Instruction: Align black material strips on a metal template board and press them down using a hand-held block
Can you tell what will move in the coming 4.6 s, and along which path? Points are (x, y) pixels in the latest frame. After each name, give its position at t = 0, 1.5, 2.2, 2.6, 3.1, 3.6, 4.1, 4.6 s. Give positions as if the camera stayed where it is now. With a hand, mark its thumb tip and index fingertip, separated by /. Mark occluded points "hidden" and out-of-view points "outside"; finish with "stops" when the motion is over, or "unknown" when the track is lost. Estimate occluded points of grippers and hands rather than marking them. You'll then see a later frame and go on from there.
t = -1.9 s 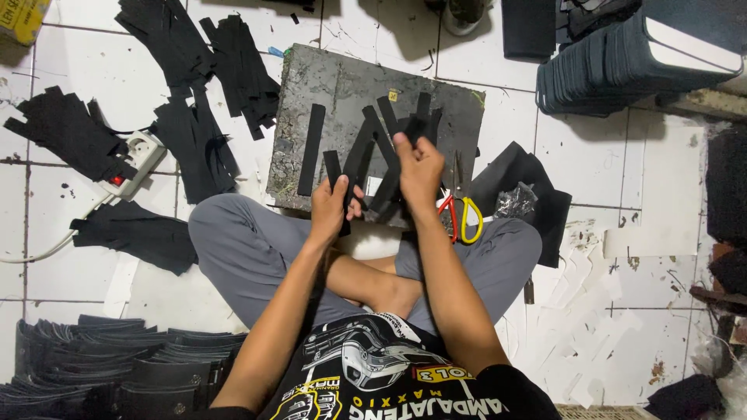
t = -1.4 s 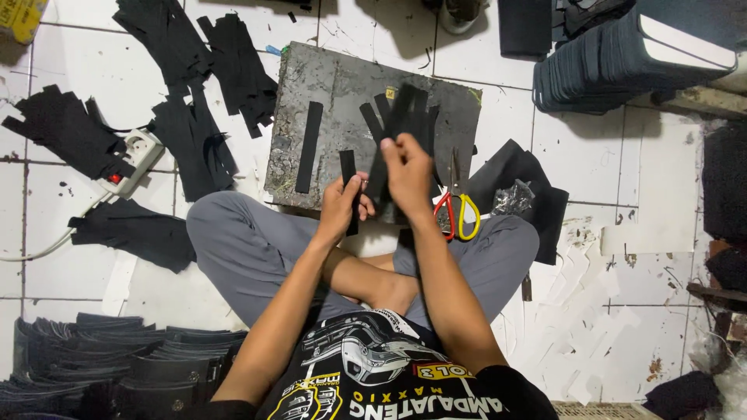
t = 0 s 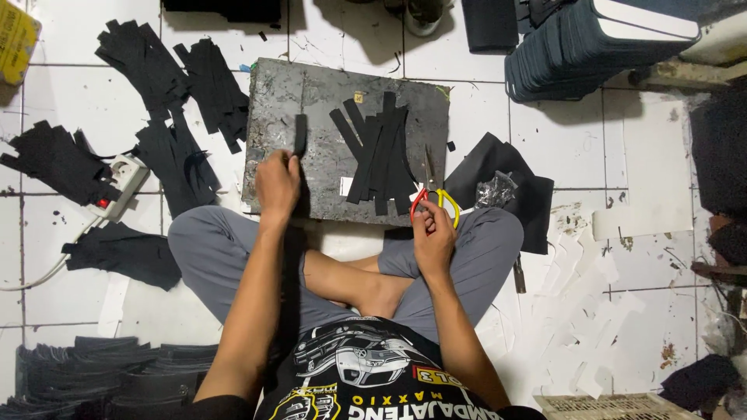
bunch of black material strips: (381, 157) (344, 153) (351, 152) (350, 146) stops
left hand: (293, 160)/(291, 161) (318, 163)/(317, 148) (333, 164)/(332, 129) (335, 164)/(336, 136) (332, 157)/(325, 130) (334, 158)/(329, 124) stops
right hand: (416, 215)/(419, 203) (334, 170)/(356, 131) (350, 159)/(333, 123) (348, 159)/(347, 131) (336, 153)/(340, 126) (335, 156)/(349, 125) (336, 152)/(352, 126) (346, 153)/(354, 132)

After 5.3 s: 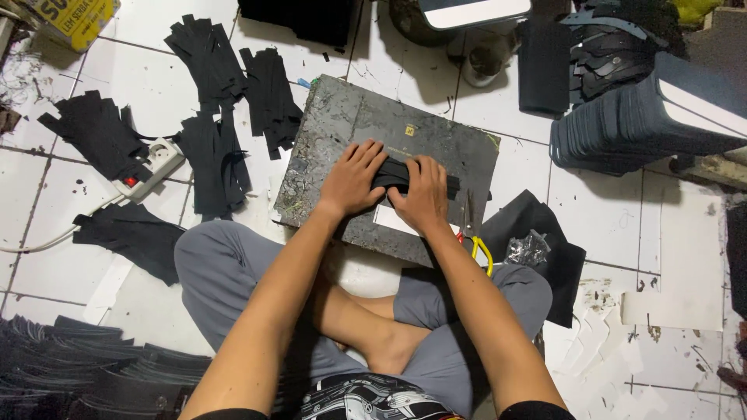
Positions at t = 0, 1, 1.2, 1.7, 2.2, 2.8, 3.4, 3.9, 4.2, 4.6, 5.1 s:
left hand: (383, 189)/(386, 152) (385, 194)/(383, 154) (384, 195)/(381, 153) (376, 179)/(370, 142) (376, 165)/(371, 139) (379, 166)/(371, 140) (386, 177)/(378, 143) (378, 180)/(381, 145) (380, 191)/(389, 157) (372, 186)/(383, 162) (378, 183)/(384, 153)
right hand: (393, 186)/(405, 163) (393, 188)/(406, 168) (388, 188)/(401, 160) (402, 173)/(410, 164) (395, 175)/(410, 168) (401, 174)/(423, 166) (399, 176)/(418, 167) (382, 193)/(399, 164) (398, 191)/(395, 169) (402, 186)/(398, 166) (397, 185)/(407, 161)

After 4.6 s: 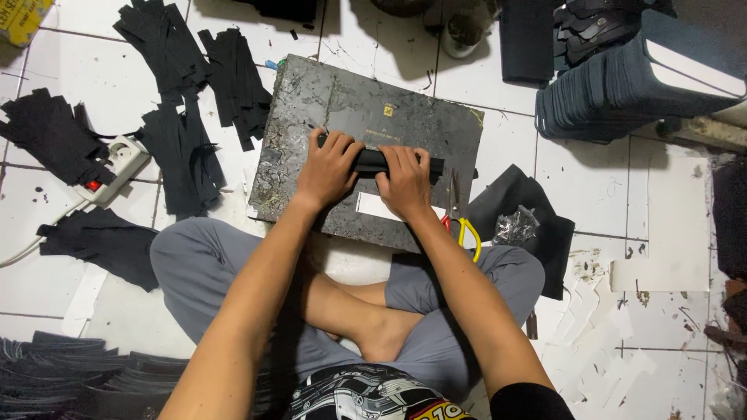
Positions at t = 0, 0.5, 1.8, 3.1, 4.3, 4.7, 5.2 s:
left hand: (353, 170)/(362, 144) (359, 166)/(362, 134) (360, 152)/(360, 137) (360, 159)/(357, 139) stops

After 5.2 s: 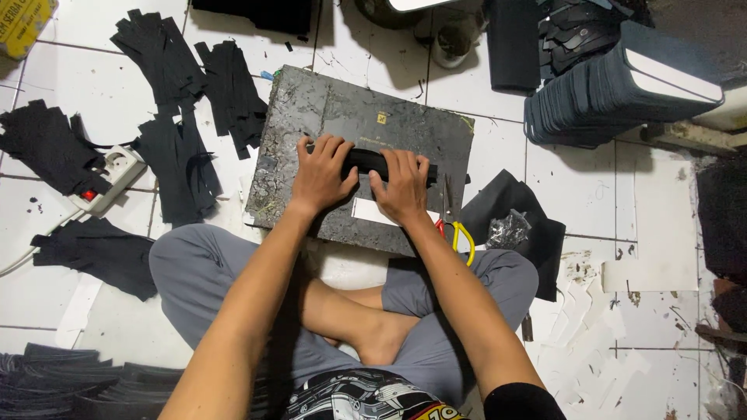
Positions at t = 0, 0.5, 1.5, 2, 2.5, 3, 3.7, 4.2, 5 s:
bunch of black material strips: (368, 160) (367, 161) (363, 168) (364, 165) (371, 179) stops
left hand: (354, 165)/(351, 144) (356, 168)/(352, 141) (341, 166)/(349, 129) (353, 162)/(343, 124) (372, 196)/(377, 150) (355, 182)/(356, 166) (352, 186)/(350, 173) (354, 186)/(351, 171) (345, 174)/(347, 165)
right hand: (369, 171)/(380, 153) (369, 173)/(378, 151) (370, 183)/(377, 168) (390, 173)/(384, 162) (386, 180)/(373, 172) (378, 178)/(369, 164) (381, 181)/(383, 175) (383, 176)/(387, 175) (391, 169)/(387, 170)

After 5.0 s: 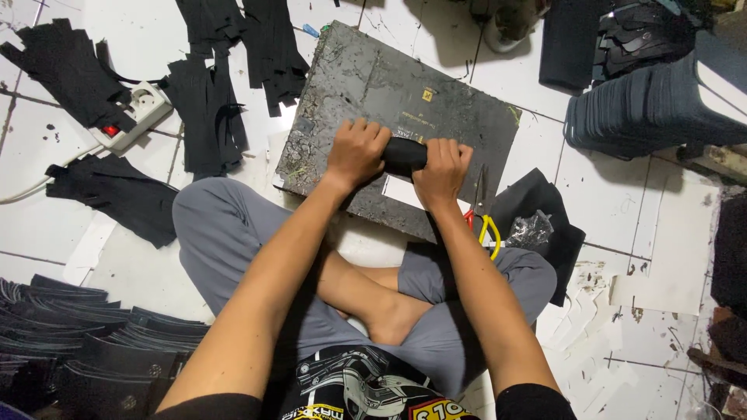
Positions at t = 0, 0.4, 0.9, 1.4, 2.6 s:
bunch of black material strips: (404, 155) (411, 142) (404, 147) (398, 148) (381, 82)
left hand: (375, 147)/(381, 138) (394, 159)/(395, 122) (397, 164)/(406, 133) (385, 160)/(399, 130) (323, 102)/(314, 78)
right hand: (427, 150)/(424, 151) (417, 159)/(440, 125) (397, 172)/(422, 122) (407, 167)/(411, 131) (364, 77)/(367, 84)

